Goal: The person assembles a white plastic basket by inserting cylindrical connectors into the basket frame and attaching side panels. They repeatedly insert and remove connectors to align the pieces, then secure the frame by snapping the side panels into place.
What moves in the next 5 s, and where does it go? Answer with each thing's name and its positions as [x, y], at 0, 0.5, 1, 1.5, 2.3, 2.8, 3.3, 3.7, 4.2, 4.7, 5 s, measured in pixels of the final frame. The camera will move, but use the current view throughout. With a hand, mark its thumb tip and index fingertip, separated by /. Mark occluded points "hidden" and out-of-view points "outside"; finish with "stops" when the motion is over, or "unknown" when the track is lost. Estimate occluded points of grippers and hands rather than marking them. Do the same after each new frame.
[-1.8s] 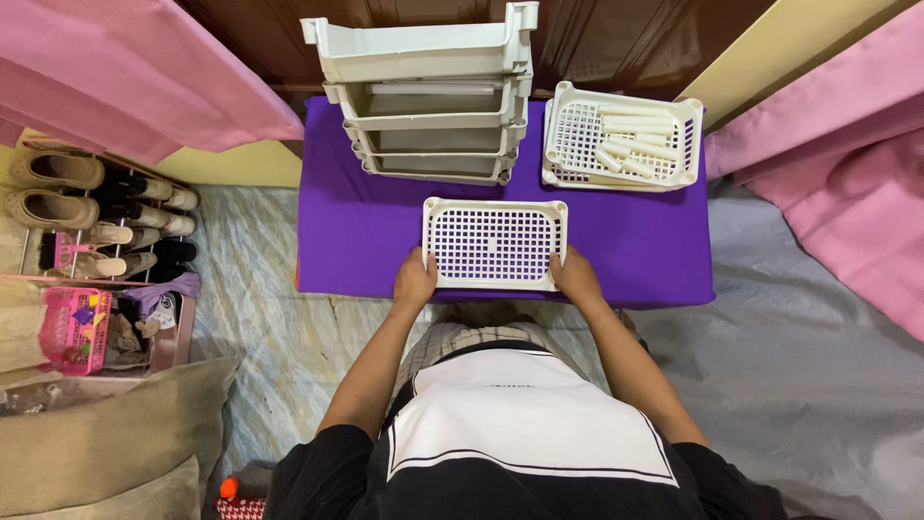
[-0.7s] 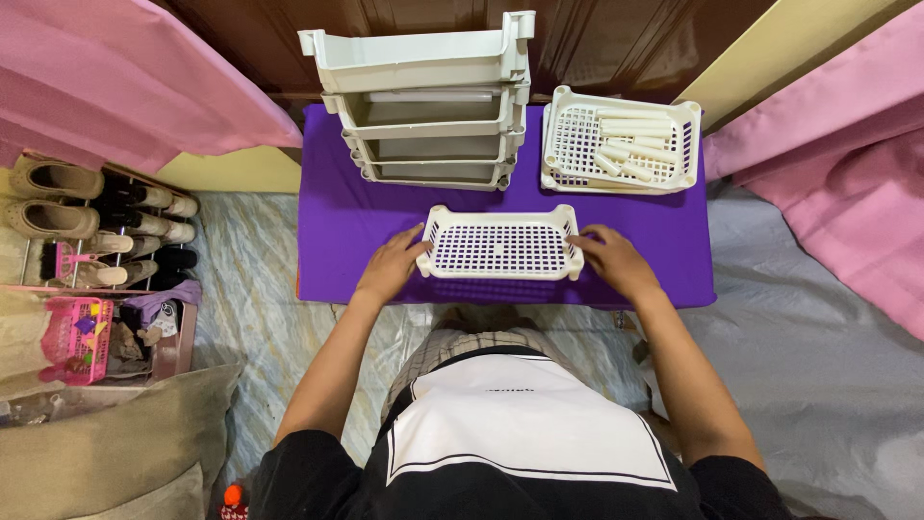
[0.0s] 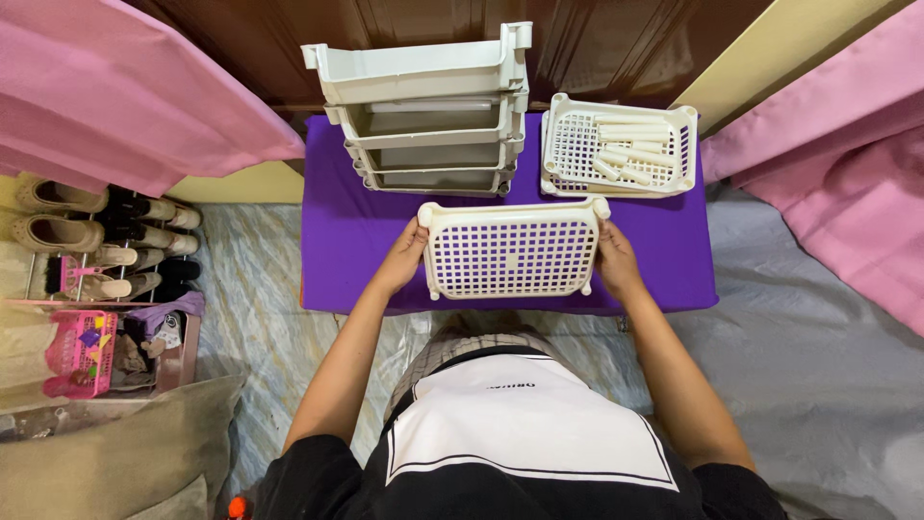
white perforated plastic basket: [513, 253] [507, 256] [498, 258] [462, 262] [461, 254] [469, 254] [475, 251] [478, 251] [483, 253] stops
short white cylindrical connector: [605, 169] [605, 169] [605, 169] [605, 169] [609, 165] [591, 171] [539, 182] [508, 188] [496, 193] stops
left hand: [423, 227]/[436, 216] [417, 223]/[438, 223] [417, 216]/[440, 222] [422, 215]/[434, 234] [432, 207]/[448, 218] [445, 209]/[457, 228] [468, 208]/[474, 225] [475, 209]/[485, 218] [499, 226]/[491, 217] stops
right hand: [607, 225]/[585, 223] [597, 226]/[574, 229] [583, 231]/[566, 232] [564, 239]/[549, 241] [606, 178]/[611, 170] [598, 173]/[593, 174] [544, 193]/[538, 182] [511, 201]/[512, 181] [508, 208]/[510, 186] [503, 190]/[509, 208] [509, 207]/[516, 185]

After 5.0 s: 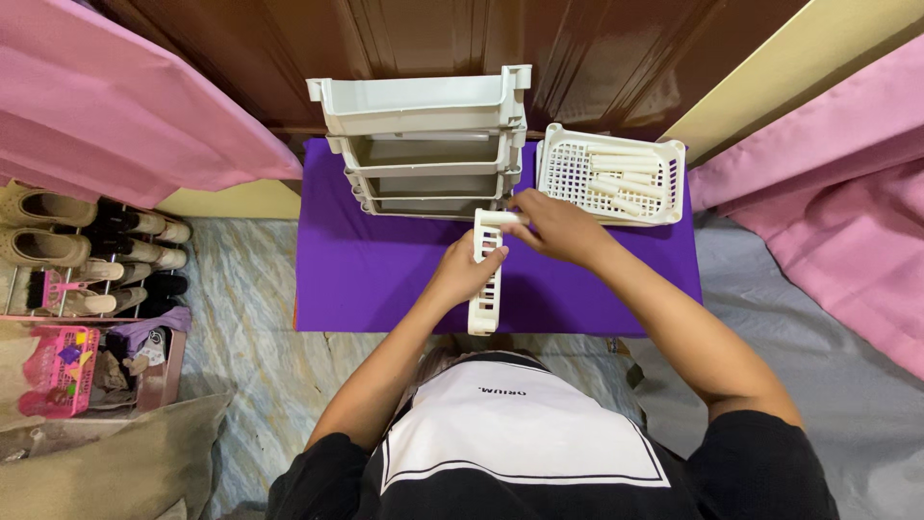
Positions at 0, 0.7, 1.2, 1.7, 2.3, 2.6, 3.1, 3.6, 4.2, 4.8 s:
white perforated plastic basket: [487, 274] [490, 273] [489, 273] [488, 274] [486, 272] [489, 273] [490, 275] [497, 273] [507, 270] [510, 273]
short white cylindrical connector: [504, 218] [508, 219] [511, 218] [509, 218] [504, 216] [510, 219] [508, 219] [517, 217] [536, 214] [540, 215]
left hand: [503, 250]/[497, 234] [510, 250]/[501, 239] [507, 251]/[498, 236] [508, 250]/[499, 239] [505, 249]/[499, 234] [507, 250]/[499, 237] [508, 250]/[497, 236] [514, 249]/[505, 236] [526, 246]/[516, 237] [528, 249]/[518, 235]
right hand: [510, 230]/[517, 209] [516, 208]/[525, 229] [519, 225]/[528, 226] [516, 237]/[521, 212] [515, 204]/[513, 229] [521, 233]/[521, 212] [519, 211]/[523, 220] [531, 204]/[527, 232] [614, 200]/[623, 201] [627, 205]/[639, 196]

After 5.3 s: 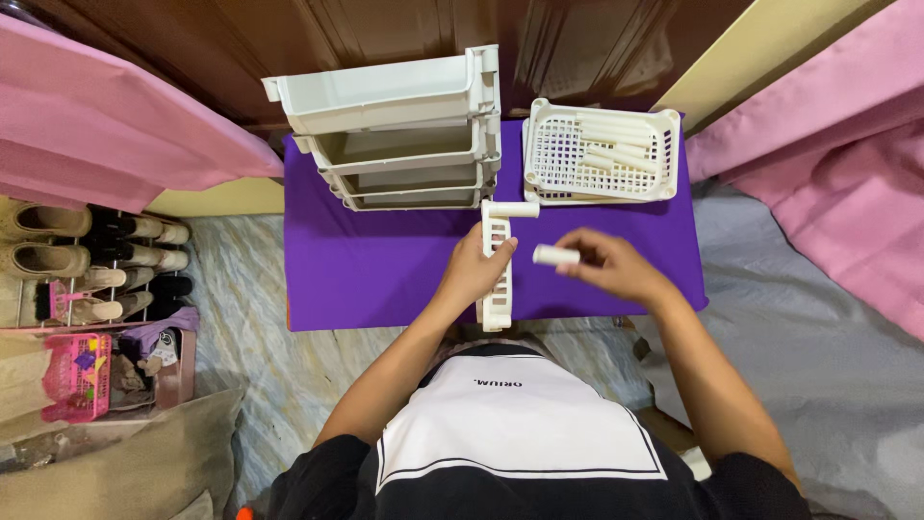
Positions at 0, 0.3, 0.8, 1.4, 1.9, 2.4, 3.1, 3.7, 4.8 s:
short white cylindrical connector: [518, 209] [512, 208] [511, 203] [516, 204] [522, 201] [520, 202] [530, 203] [523, 206] [453, 213]
short white cylindrical connector: [556, 256] [535, 317] [519, 316] [516, 317] [517, 311] [521, 317] [525, 318] [514, 314] [428, 334]
left hand: [513, 242]/[502, 230] [509, 239]/[499, 233] [505, 233]/[497, 226] [510, 232]/[502, 226] [509, 227]/[508, 230] [508, 229]/[508, 231] [514, 230]/[514, 229] [505, 229]/[503, 231] [419, 226]/[441, 226]
right hand: [565, 272]/[560, 253] [543, 330]/[533, 305] [525, 330]/[521, 306] [532, 311]/[533, 314] [525, 294]/[534, 308] [530, 311]/[543, 310] [536, 317]/[548, 313] [520, 294]/[534, 328] [564, 240]/[543, 244]

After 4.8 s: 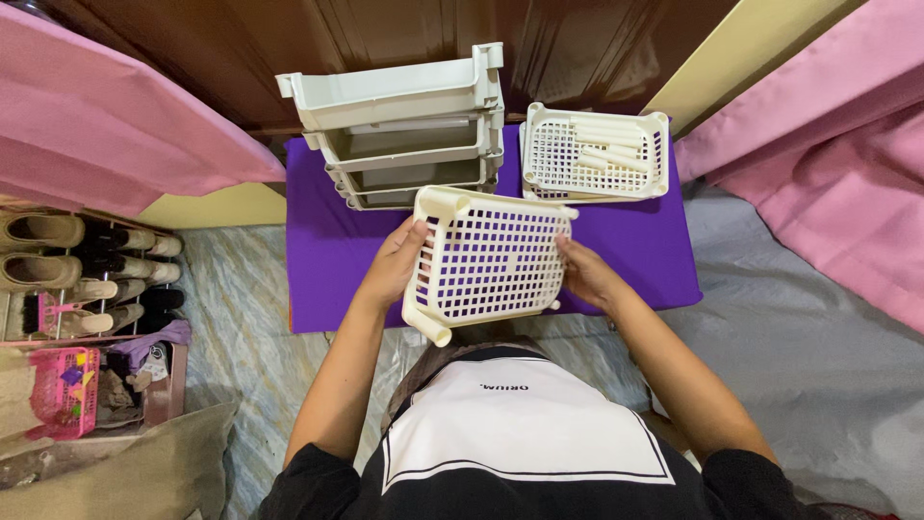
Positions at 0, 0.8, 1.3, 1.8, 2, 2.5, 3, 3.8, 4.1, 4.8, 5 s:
white perforated plastic basket: [491, 260] [510, 255] [508, 254] [481, 239] [477, 235] [475, 234] [483, 241] [497, 260] stops
short white cylindrical connector: [453, 211] [414, 309] [448, 314] [473, 323] [472, 315] [476, 311] [477, 319] [506, 316] stops
short white cylindrical connector: [432, 329] [483, 314] [516, 281] [509, 257] [503, 248] [501, 242] [504, 251] [514, 243] stops
short white cylindrical connector: [592, 162] [592, 162] [592, 162] [592, 162] [592, 162] [590, 158] [566, 186] [529, 199] [521, 202] stops
left hand: [421, 222]/[443, 223] [450, 270]/[456, 270] [494, 297]/[496, 276] [482, 302]/[479, 276] [481, 297]/[475, 277] [486, 294]/[478, 274] [492, 300]/[485, 282] [484, 275]/[488, 258] [494, 232]/[475, 198] stops
right hand: [562, 236]/[541, 242] [560, 256]/[569, 214] [522, 279]/[509, 235] [573, 180]/[579, 166] [587, 177]/[598, 165] [587, 177]/[593, 165] [563, 212]/[568, 196] [532, 222]/[536, 202] [528, 223]/[531, 204] [526, 192]/[527, 224] [524, 194]/[528, 205]

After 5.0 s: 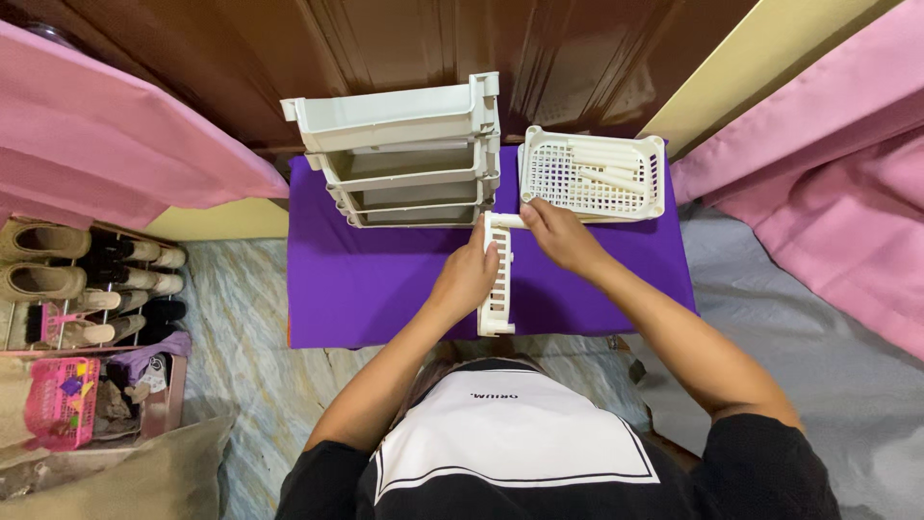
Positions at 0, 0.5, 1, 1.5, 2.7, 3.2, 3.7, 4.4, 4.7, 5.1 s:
white perforated plastic basket: [495, 276] [494, 277] [493, 276] [480, 281] [470, 266] [471, 266] [475, 271] [463, 262] stops
short white cylindrical connector: [511, 259] [511, 259] [510, 256] hidden hidden hidden hidden [477, 236] [475, 233] [483, 235]
short white cylindrical connector: [511, 221] [511, 221] [501, 219] [510, 230] [494, 197] [496, 195] [489, 205] [453, 202] [450, 200] [460, 200]
short white cylindrical connector: hidden hidden hidden hidden [621, 175] [614, 187] [558, 212] [510, 294] [499, 298] [497, 302]
left hand: [494, 246]/[480, 211] [494, 247]/[479, 211] [490, 248]/[474, 209] [498, 260]/[484, 216] [470, 242]/[454, 205] [473, 237]/[456, 202] [471, 242]/[453, 207] [450, 235]/[427, 205] [447, 233]/[425, 204] [454, 234]/[435, 204]
right hand: [523, 210]/[527, 221] [524, 202]/[529, 232] [512, 203]/[523, 223] [517, 220]/[535, 241] [618, 172]/[620, 164] [611, 195]/[623, 185] [558, 222]/[561, 211] [512, 307]/[505, 288] [507, 310]/[498, 292] [493, 290]/[506, 313]

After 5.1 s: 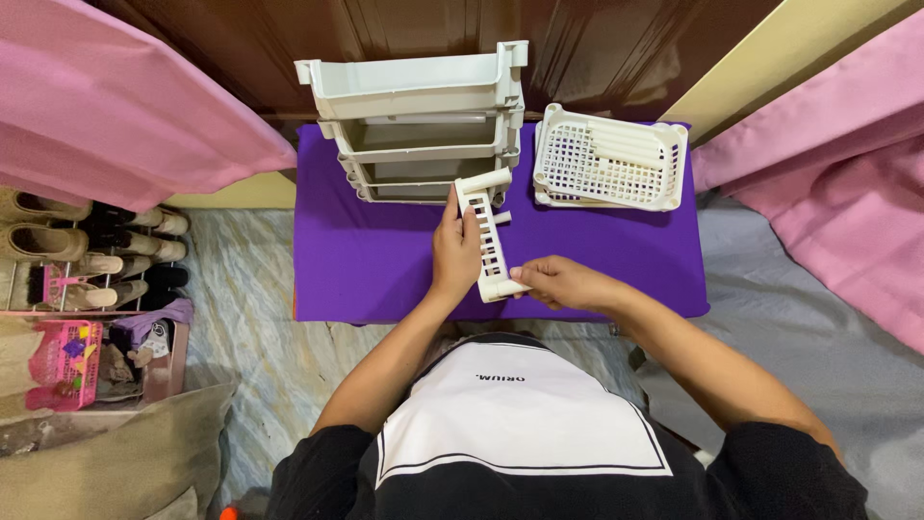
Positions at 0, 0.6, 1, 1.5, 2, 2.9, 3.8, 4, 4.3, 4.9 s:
white perforated plastic basket: [482, 243] [489, 244] [493, 247] [492, 249] [495, 252] [485, 255] [526, 257] [507, 259] [493, 264] [494, 269]
short white cylindrical connector: [489, 179] [496, 180] [494, 185] [497, 186] [495, 186] [508, 192] hidden hidden hidden hidden
left hand: [472, 216]/[453, 184] [481, 217]/[460, 184] [482, 218]/[460, 186] [481, 221]/[461, 191] [480, 222]/[461, 192] [454, 256]/[442, 252] [455, 257]/[446, 252] [433, 246]/[426, 247] [424, 245]/[420, 248] [445, 266]/[427, 240]
right hand: [509, 274]/[520, 298] [513, 269]/[528, 286] [530, 286]/[543, 283] [525, 267]/[532, 291] [528, 274]/[538, 288] [529, 283]/[537, 293] [588, 258]/[603, 236] [577, 260]/[582, 249] [560, 266]/[564, 258] [545, 279]/[569, 248]

